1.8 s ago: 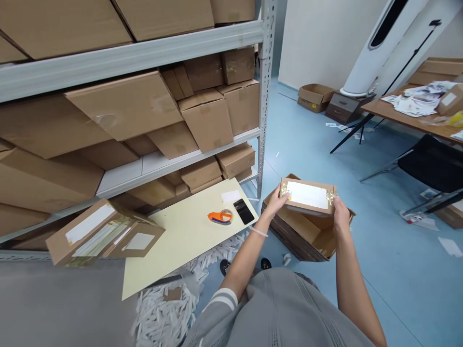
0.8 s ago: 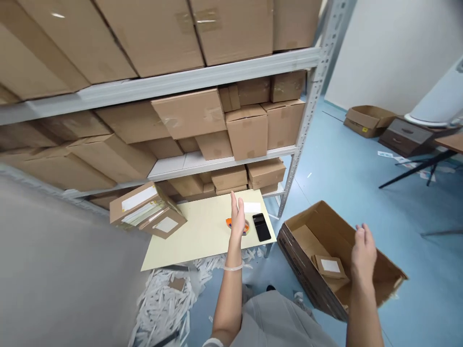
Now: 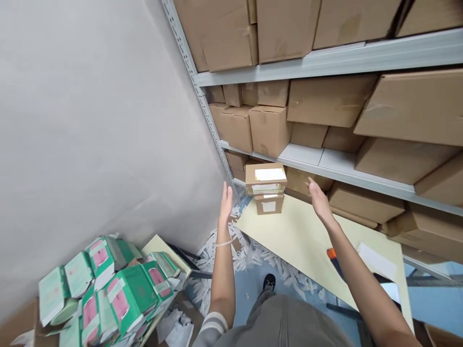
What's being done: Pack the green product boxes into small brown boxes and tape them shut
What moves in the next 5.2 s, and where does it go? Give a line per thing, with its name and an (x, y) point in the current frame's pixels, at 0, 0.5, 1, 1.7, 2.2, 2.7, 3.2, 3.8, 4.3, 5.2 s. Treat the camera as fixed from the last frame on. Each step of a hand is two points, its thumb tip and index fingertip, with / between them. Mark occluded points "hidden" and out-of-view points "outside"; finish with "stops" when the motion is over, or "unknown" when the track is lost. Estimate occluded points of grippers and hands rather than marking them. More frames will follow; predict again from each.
small brown box with white label: (265, 178) (265, 176) (266, 175) outside hidden outside stops
taped brown box with two white labels: (269, 203) (269, 203) (269, 203) (269, 203) (269, 203) (269, 203) (269, 203) (269, 203) (267, 193) (327, 212)
left hand: (230, 186)/(226, 181) (247, 176)/(244, 175) (249, 176)/(248, 173) (461, 263)/(448, 240) unknown
right hand: (311, 184)/(309, 177) (282, 176)/(284, 178) (283, 174)/(284, 178) outside unknown

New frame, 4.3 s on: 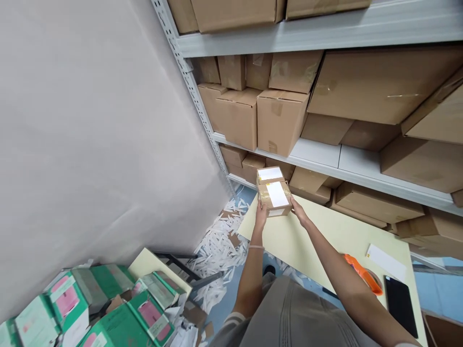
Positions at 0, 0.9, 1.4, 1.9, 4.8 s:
taped brown box with two white labels: (275, 197) (364, 234) outside outside outside
small brown box with white labels: (270, 174) (270, 174) (270, 174) (270, 174) (443, 303)
right hand: (292, 195)/(285, 197) (426, 252)/(392, 238) unknown

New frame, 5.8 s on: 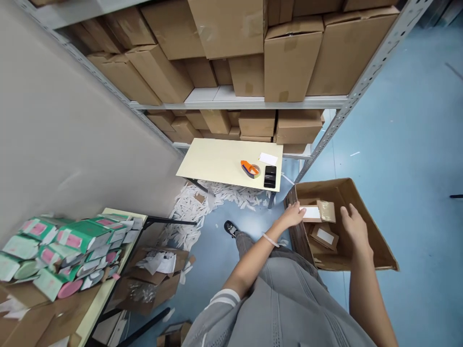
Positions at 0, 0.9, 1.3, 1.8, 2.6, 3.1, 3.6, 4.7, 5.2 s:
green and pink product box: (82, 236) (82, 236) (82, 236) (82, 236) (74, 236) (85, 196) (162, 156) (212, 155) (211, 149)
right hand: (342, 208)/(349, 205) (212, 150)/(217, 144) (165, 151)/(177, 142) (94, 190)/(106, 183) (67, 235)/(84, 232) (76, 197)/(93, 193) (160, 161)/(170, 152) (214, 162)/(219, 154) (221, 159)/(228, 152)

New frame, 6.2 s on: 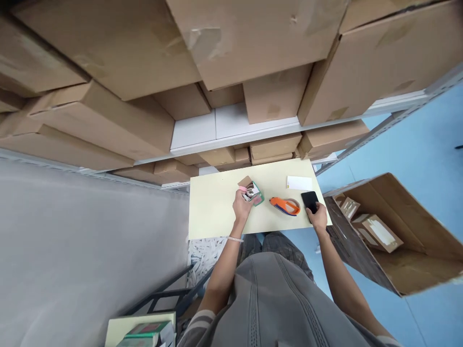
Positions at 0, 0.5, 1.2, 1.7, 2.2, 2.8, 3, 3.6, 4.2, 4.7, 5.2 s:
green and pink product box: (252, 192) (273, 184) stops
left hand: (257, 197)/(246, 194) (279, 188)/(267, 182) (276, 191)/(266, 185) (277, 192)/(267, 186) (278, 191)/(267, 185) (278, 191)/(266, 184) (278, 192)/(266, 185) (277, 191)/(266, 186) (272, 192)/(267, 185) (271, 199)/(268, 191) (258, 211)/(253, 205)
right hand: (308, 208)/(315, 203) (308, 207)/(316, 201) (308, 205)/(316, 205) (309, 206)/(317, 204) (313, 215)/(317, 207) (322, 217)/(323, 209) (322, 218)/(323, 210) (324, 219)/(325, 211) (328, 225)/(329, 216) (332, 240)/(332, 231) (333, 227)/(331, 219)

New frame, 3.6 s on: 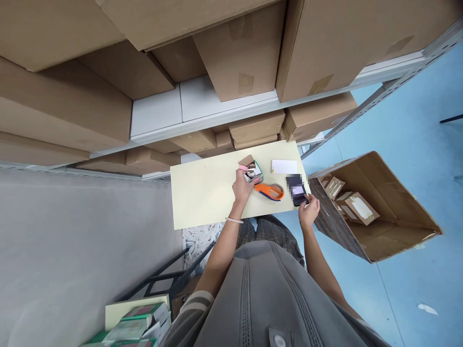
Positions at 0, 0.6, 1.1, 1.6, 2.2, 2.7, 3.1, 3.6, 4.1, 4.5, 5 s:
left hand: (258, 178)/(246, 173) (252, 180)/(247, 172) (250, 188)/(247, 178) (241, 199)/(236, 193) stops
right hand: (305, 203)/(307, 195) (308, 208)/(310, 200) (312, 223)/(312, 214) (313, 211)/(312, 202) (308, 207)/(309, 200) (307, 203)/(310, 195) (304, 202)/(305, 193) (301, 200)/(303, 191) (300, 200)/(302, 191) (298, 202)/(299, 192) (299, 201)/(302, 191)

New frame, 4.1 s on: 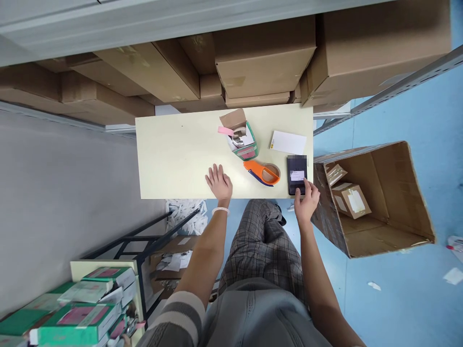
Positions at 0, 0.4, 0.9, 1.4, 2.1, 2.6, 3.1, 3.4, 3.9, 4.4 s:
right hand: (299, 190)/(303, 179) (295, 191)/(299, 180) (297, 191)/(304, 179) (298, 190)/(308, 179) (299, 190)/(308, 180) (299, 190)/(307, 180) (304, 187)/(311, 178) stops

